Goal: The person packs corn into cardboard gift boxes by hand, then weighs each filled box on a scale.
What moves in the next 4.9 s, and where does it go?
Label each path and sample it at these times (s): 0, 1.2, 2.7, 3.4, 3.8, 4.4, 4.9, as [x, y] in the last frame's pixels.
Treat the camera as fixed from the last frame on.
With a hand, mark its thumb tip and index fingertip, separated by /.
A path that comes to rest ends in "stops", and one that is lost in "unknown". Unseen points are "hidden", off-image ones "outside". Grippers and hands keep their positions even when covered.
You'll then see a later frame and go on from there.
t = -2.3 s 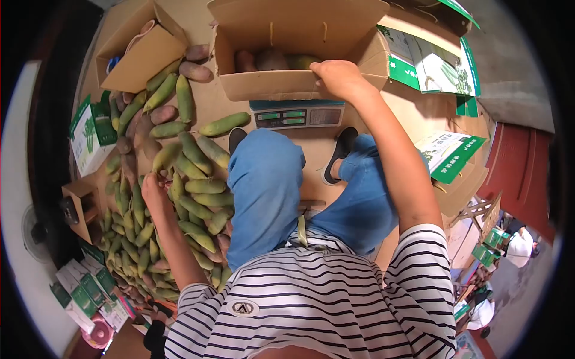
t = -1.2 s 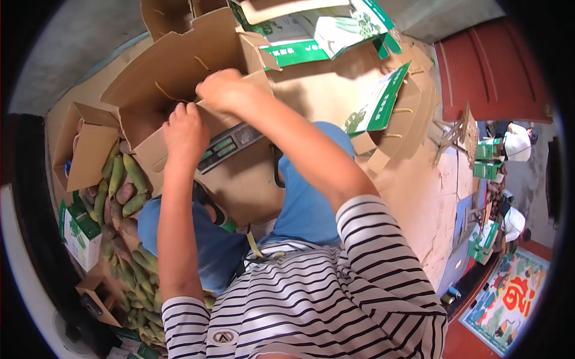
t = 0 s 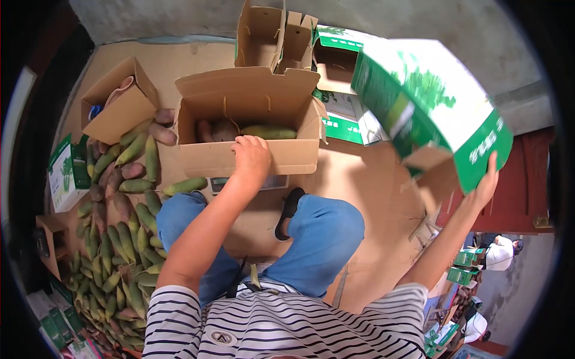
green and white cardboard gift box: [431, 112] [361, 95] stops
long green vegetable: hidden hidden [143, 211] [160, 240] hidden hidden hidden
left hand: [257, 158]/[251, 137] [256, 154]/[253, 143] [150, 217]/[130, 207] [186, 232]/[179, 223] [161, 214]/[157, 201] [236, 169]/[244, 134] [250, 179]/[268, 146]
right hand: [494, 153]/[489, 144] [280, 151]/[283, 133] [273, 151]/[270, 139] [274, 152]/[274, 141] [274, 151]/[275, 141] [272, 152]/[274, 141] [266, 138]/[269, 126]

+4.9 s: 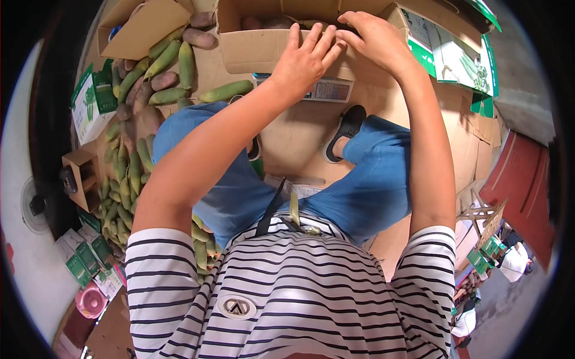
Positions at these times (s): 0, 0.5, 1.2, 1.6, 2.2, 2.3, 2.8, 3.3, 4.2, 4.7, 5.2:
open cardboard gift box: [305, 27] [309, 25] [321, 6] [312, 29] [311, 19] [311, 19] [311, 19] [311, 19] [315, 10] [402, 61] [415, 222]
long green vegetable: hidden hidden hidden hidden [194, 179] [193, 174] outside [375, 17] [375, 17] [375, 17] hidden
left hand: [310, 82]/[342, 43] [305, 32]/[308, 29] [286, 25]/[269, 3] [169, 159]/[161, 157] [209, 185]/[194, 181] [205, 178]/[187, 171] outside [311, 68]/[334, 30] [321, 30]/[325, 29] [385, 89]/[386, 88] [428, 206]/[433, 205]
right hand: [341, 31]/[344, 19] outside outside [336, 56]/[339, 30] [331, 57]/[337, 34] [332, 56]/[338, 34] [331, 60]/[341, 42] [332, 59]/[338, 44] outside [441, 64]/[440, 61] [411, 251]/[409, 257]

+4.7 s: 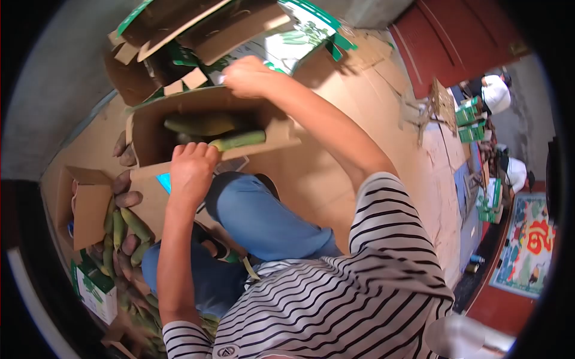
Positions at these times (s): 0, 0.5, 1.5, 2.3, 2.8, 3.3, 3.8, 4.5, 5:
open cardboard gift box: [207, 130] [377, 182] [350, 247] hidden hidden hidden hidden hidden hidden
green and white cardboard gift box: [175, 20] [175, 20] [175, 20] [171, 11] [222, 61] [171, 81] [147, 141] [150, 140] [161, 142]
left hand: [212, 160]/[211, 158] [330, 182]/[336, 176] [223, 162]/[219, 152] [211, 160]/[204, 148] [198, 157]/[192, 148] [201, 163]/[190, 151] [198, 180]/[184, 167] [236, 204]/[232, 194] [195, 258]/[178, 245]
right hand: [239, 88]/[239, 86] [395, 204]/[400, 208] [312, 76]/[314, 85] outside [259, 16]/[257, 19] [164, 28]/[168, 28] [162, 172]/[150, 176] [176, 178]/[152, 170] [171, 183]/[150, 164]

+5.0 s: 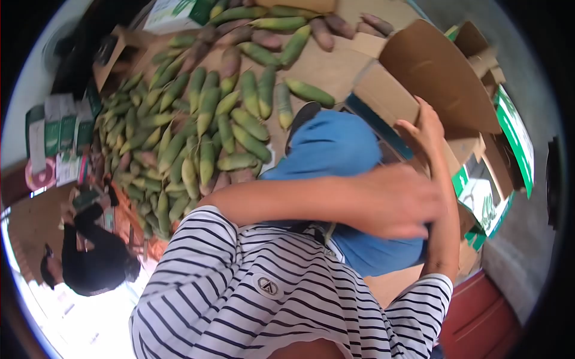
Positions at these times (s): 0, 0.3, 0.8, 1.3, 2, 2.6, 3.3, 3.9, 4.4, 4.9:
long green vegetable: [208, 160] [208, 160] [207, 152] [347, 74] [384, 85] [399, 91] [399, 91] hidden hidden hidden
long green vegetable: [208, 108] [208, 108] [208, 108] [208, 108] [208, 108] [208, 108] [244, 91] [440, 102] hidden hidden
long green vegetable: hidden hidden hidden hidden hidden hidden hidden hidden [198, 139] [210, 135]
left hand: [415, 228]/[428, 209] [242, 134]/[234, 123] [219, 164]/[202, 167] [343, 113]/[333, 85] [233, 117]/[222, 107] [196, 138]/[193, 135] [241, 104]/[239, 107] [413, 107]/[423, 81] [222, 133]/[208, 120] [219, 127]/[225, 130]
right hand: [400, 120]/[418, 96] [404, 114]/[419, 103] [402, 117]/[415, 105] [402, 123]/[416, 111] [403, 120]/[416, 106] [400, 119]/[413, 108] [404, 122]/[416, 115] [402, 125]/[413, 120] [403, 121]/[414, 113] [402, 119]/[414, 112]

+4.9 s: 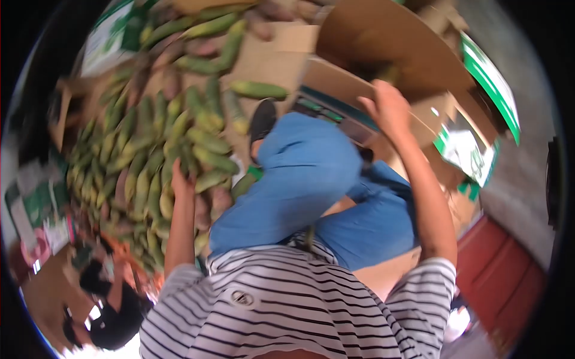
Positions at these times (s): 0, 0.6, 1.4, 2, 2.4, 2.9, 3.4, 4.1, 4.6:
green and white cardboard gift box: hidden [413, 284] [413, 284] [395, 264] [487, 257] [534, 121] [501, 81] stops
long green vegetable: [171, 166] [384, 66] [388, 81] stops
short green vegetable: [211, 180] hidden hidden hidden hidden hidden hidden [211, 179] [209, 168]
left hand: [176, 157]/[184, 157] [349, 73]/[344, 40] [404, 162]/[411, 139] [404, 167]/[412, 148] [409, 172]/[420, 153] [407, 172]/[414, 155] [410, 185]/[415, 168] [202, 189]/[198, 178] [215, 179]/[204, 163]
right hand: [363, 99]/[375, 87] [366, 104]/[378, 96] [451, 144]/[462, 131] [410, 276]/[407, 280] [488, 302]/[489, 298] [542, 134]/[537, 127] [464, 110]/[459, 105] [381, 120]/[385, 91] [379, 120]/[384, 88]

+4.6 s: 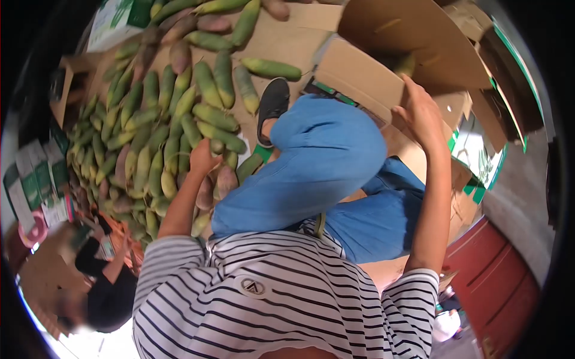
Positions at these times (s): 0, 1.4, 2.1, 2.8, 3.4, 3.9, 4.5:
reddish purple vegetable: [226, 182] [226, 176] [397, 40] [379, 42] [368, 44] stops
long yellow-green vegetable: [169, 183] [169, 183] [169, 183] [169, 183] [171, 186] [322, 8] [430, 85]
left hand: [220, 157]/[210, 141] [236, 182]/[218, 176] [383, 32]/outside [184, 166]/[172, 160] [180, 172]/[177, 171] [207, 3]/outside [199, 142]/[194, 135]
right hand: [398, 107]/[406, 76] [393, 105]/[398, 78] [396, 108]/[404, 90] [400, 104]/[406, 80] [398, 108]/[408, 89] [395, 107]/[405, 92] [397, 104]/[405, 86]

